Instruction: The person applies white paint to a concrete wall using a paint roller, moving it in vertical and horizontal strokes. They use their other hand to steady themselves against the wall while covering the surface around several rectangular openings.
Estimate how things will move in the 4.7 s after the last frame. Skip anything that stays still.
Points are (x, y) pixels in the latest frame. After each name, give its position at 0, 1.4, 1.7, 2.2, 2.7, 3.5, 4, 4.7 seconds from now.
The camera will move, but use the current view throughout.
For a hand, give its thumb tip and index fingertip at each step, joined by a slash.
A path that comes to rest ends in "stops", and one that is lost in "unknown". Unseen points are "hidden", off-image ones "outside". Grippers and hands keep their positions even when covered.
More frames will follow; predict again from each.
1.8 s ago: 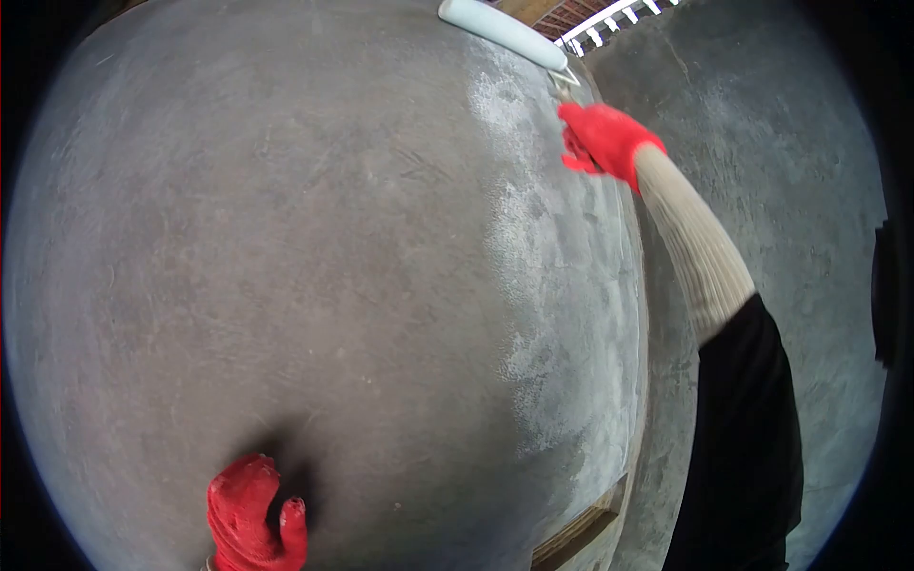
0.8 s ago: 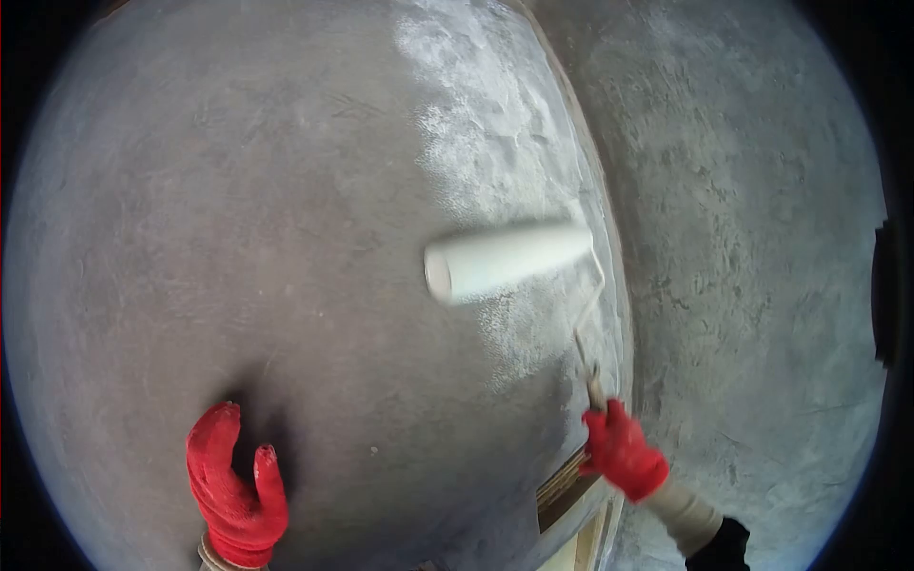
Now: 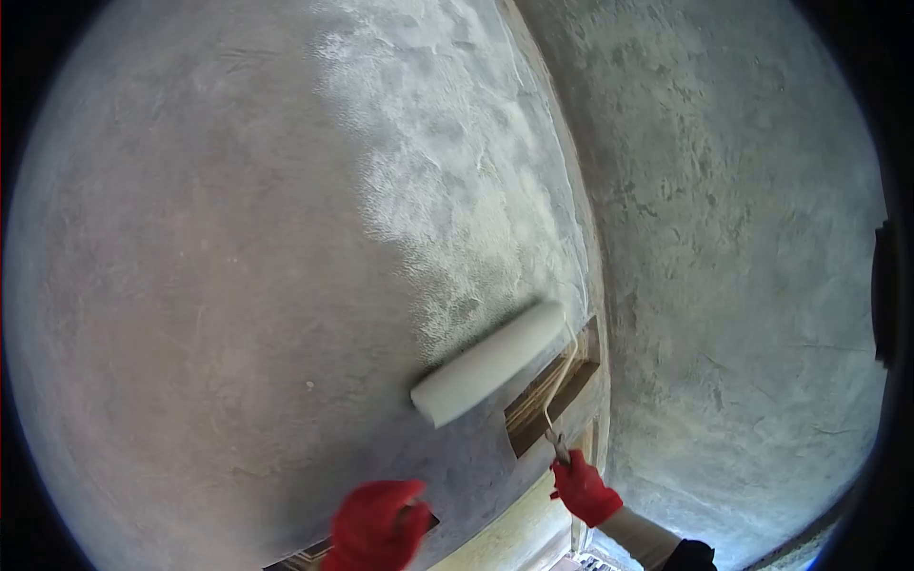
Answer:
white paint roller: (490, 363) (476, 367) (480, 386) (491, 416) (496, 420) (545, 351) (516, 200) (502, 94)
left hand: (422, 508)/(418, 483) (552, 415)/(564, 423) (550, 428)/(562, 435) (557, 448)/(567, 455) (561, 460)/(571, 467) (604, 396)/(611, 400) (567, 401)/(568, 380) (261, 345)/(240, 322)
right hand: (552, 460)/(557, 457) (559, 470)/(554, 480) (556, 480)/(550, 490) (560, 497)/(556, 508) (564, 506)/(561, 519) (607, 447)/(604, 453) (625, 317)/(619, 329) (602, 216)/(596, 232)

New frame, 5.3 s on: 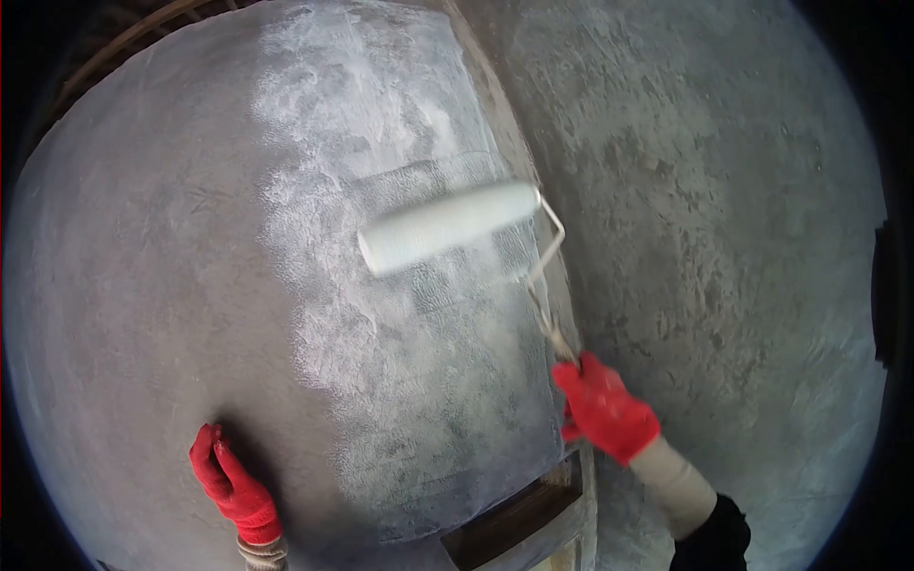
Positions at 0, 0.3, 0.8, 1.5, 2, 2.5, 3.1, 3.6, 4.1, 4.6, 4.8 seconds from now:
white paint roller: (450, 224) (367, 43) (373, 89) (333, 30) (353, 71) (445, 118) (616, 224) (539, 462) (529, 413) (538, 447) (531, 417)
left hand: (216, 444)/(206, 424) (218, 447)/(210, 426) (224, 445)/(215, 426) (233, 451)/(222, 430) (234, 448)/(225, 428) (552, 325)/(532, 301) (623, 396)/(643, 464) (536, 541)/(566, 540) outside (217, 457)/(224, 434) (209, 450)/(212, 426)
right hand: (556, 365)/(561, 376) (441, 125)/(455, 152) (480, 184)/(499, 213) (394, 64)/(421, 93) (457, 149)/(476, 189) (570, 347)/(577, 316) (642, 529)/(626, 518) outside (571, 541)/(580, 542) (583, 553)/(592, 557) (581, 541)/(590, 544)

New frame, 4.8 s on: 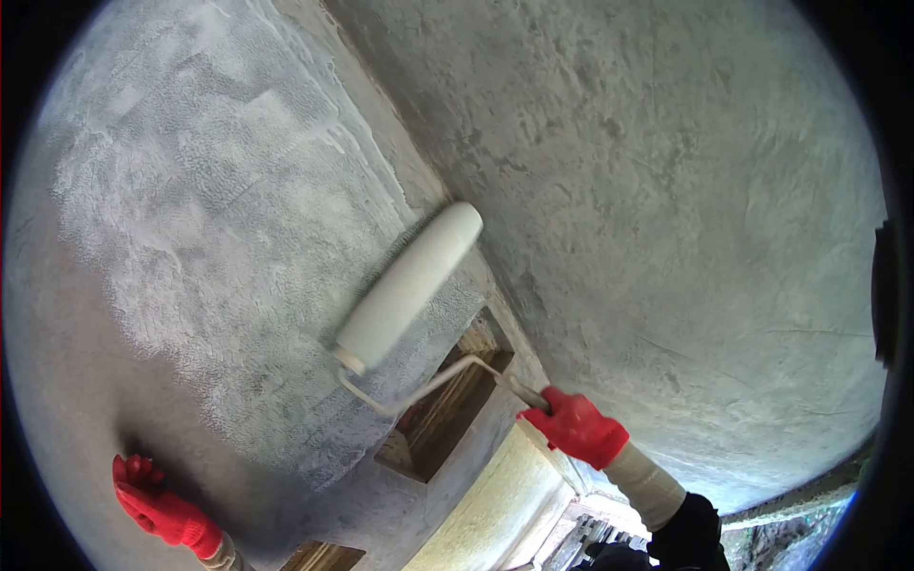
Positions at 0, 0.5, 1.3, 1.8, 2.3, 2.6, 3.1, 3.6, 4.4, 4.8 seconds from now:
white paint roller: (410, 285) (404, 278) (443, 326) (448, 330) (363, 213) (397, 264) (377, 246) (355, 210) (261, 96) (265, 100)
left hand: (122, 480)/(116, 453) (124, 482)/(121, 454) (128, 482)/(121, 454) (128, 485)/(124, 456) (132, 485)/(126, 456) (132, 485)/(127, 455) (133, 485)/(130, 455) stops
right hand: (526, 418)/(540, 416) (518, 412)/(532, 415) (533, 436)/(547, 438) (529, 440)/(541, 443) (477, 386)/(483, 380) (499, 405)/(501, 400) (475, 385)/(484, 378) (459, 365)/(467, 357) (377, 253)/(403, 271) (375, 248)/(405, 267)

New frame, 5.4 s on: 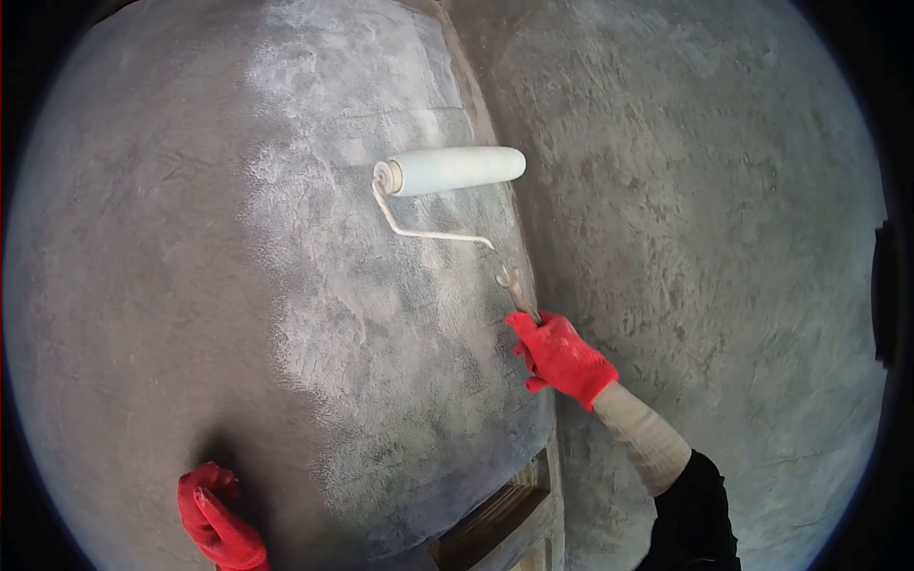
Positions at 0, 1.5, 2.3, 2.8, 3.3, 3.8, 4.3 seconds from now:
white paint roller: (450, 170) (384, 16) (409, 92) (489, 106) (543, 385) (494, 500) (474, 397)
left hand: (197, 486)/(213, 466) (202, 482)/(219, 471) (221, 481)/(231, 471) (572, 345)/(558, 328) (614, 460)/(626, 478) (555, 530)/(567, 540) (541, 510)/(534, 494)
right hand: (509, 301)/(519, 336) (432, 72)/(453, 116) (480, 204)/(494, 256) (584, 377)/(557, 421) (601, 546)/(601, 520) outside (562, 494)/(555, 507)

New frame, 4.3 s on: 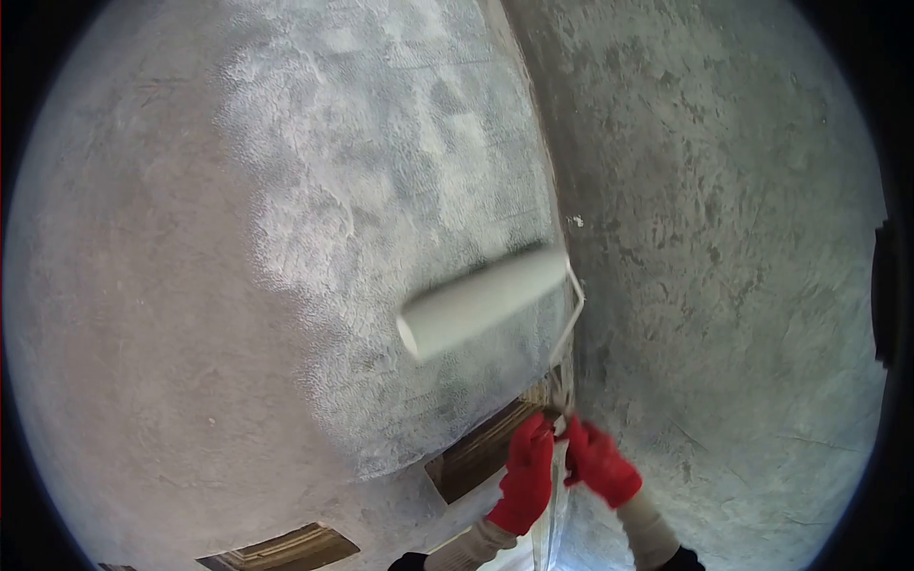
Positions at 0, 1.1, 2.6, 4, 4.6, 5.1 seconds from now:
white paint roller: (483, 301) (457, 189) (508, 406) (470, 177) (479, 207) (514, 381)
left hand: (545, 437)/(541, 417) (158, 376)/(150, 345) unknown
right hand: (569, 422)/(561, 436) (564, 329)/(551, 373) (558, 479)/(546, 503) (567, 314)/(554, 358) (558, 342)/(546, 383) (563, 462)/(555, 485)

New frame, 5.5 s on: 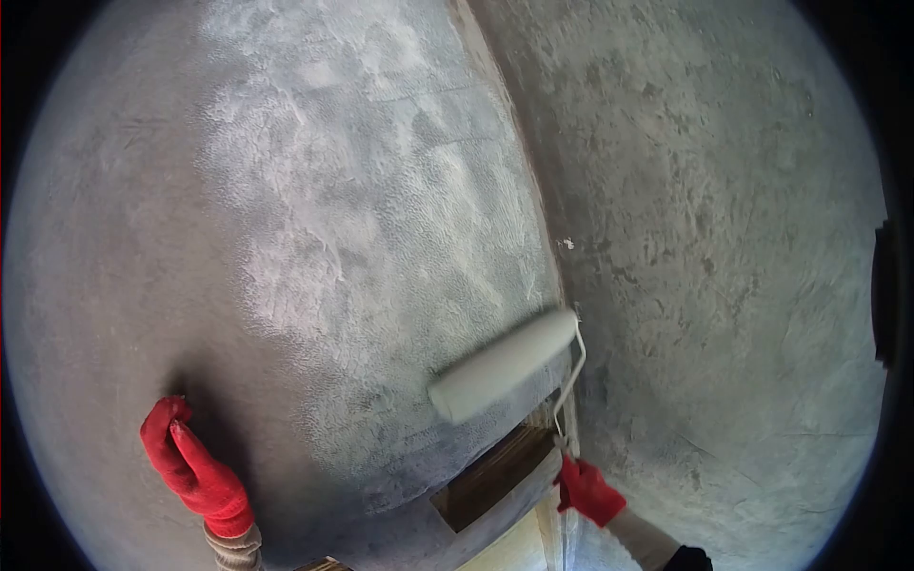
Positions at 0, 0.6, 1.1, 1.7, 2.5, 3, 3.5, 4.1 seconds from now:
white paint roller: (504, 364) (403, 56) (429, 130) (397, 40) outside outside outside outside
left hand: (175, 424)/(169, 399) (176, 423)/(173, 398) (180, 424)/(173, 401) (179, 423)/(177, 402) (183, 425)/(176, 403) (197, 428)/(182, 402) (207, 420)/(191, 396) (210, 416)/(195, 393)
right hand: (564, 453)/(558, 479) (522, 183)/(520, 255) (537, 289)/(525, 326) (526, 152)/(528, 216) outside/(442, 43) outside outside outside

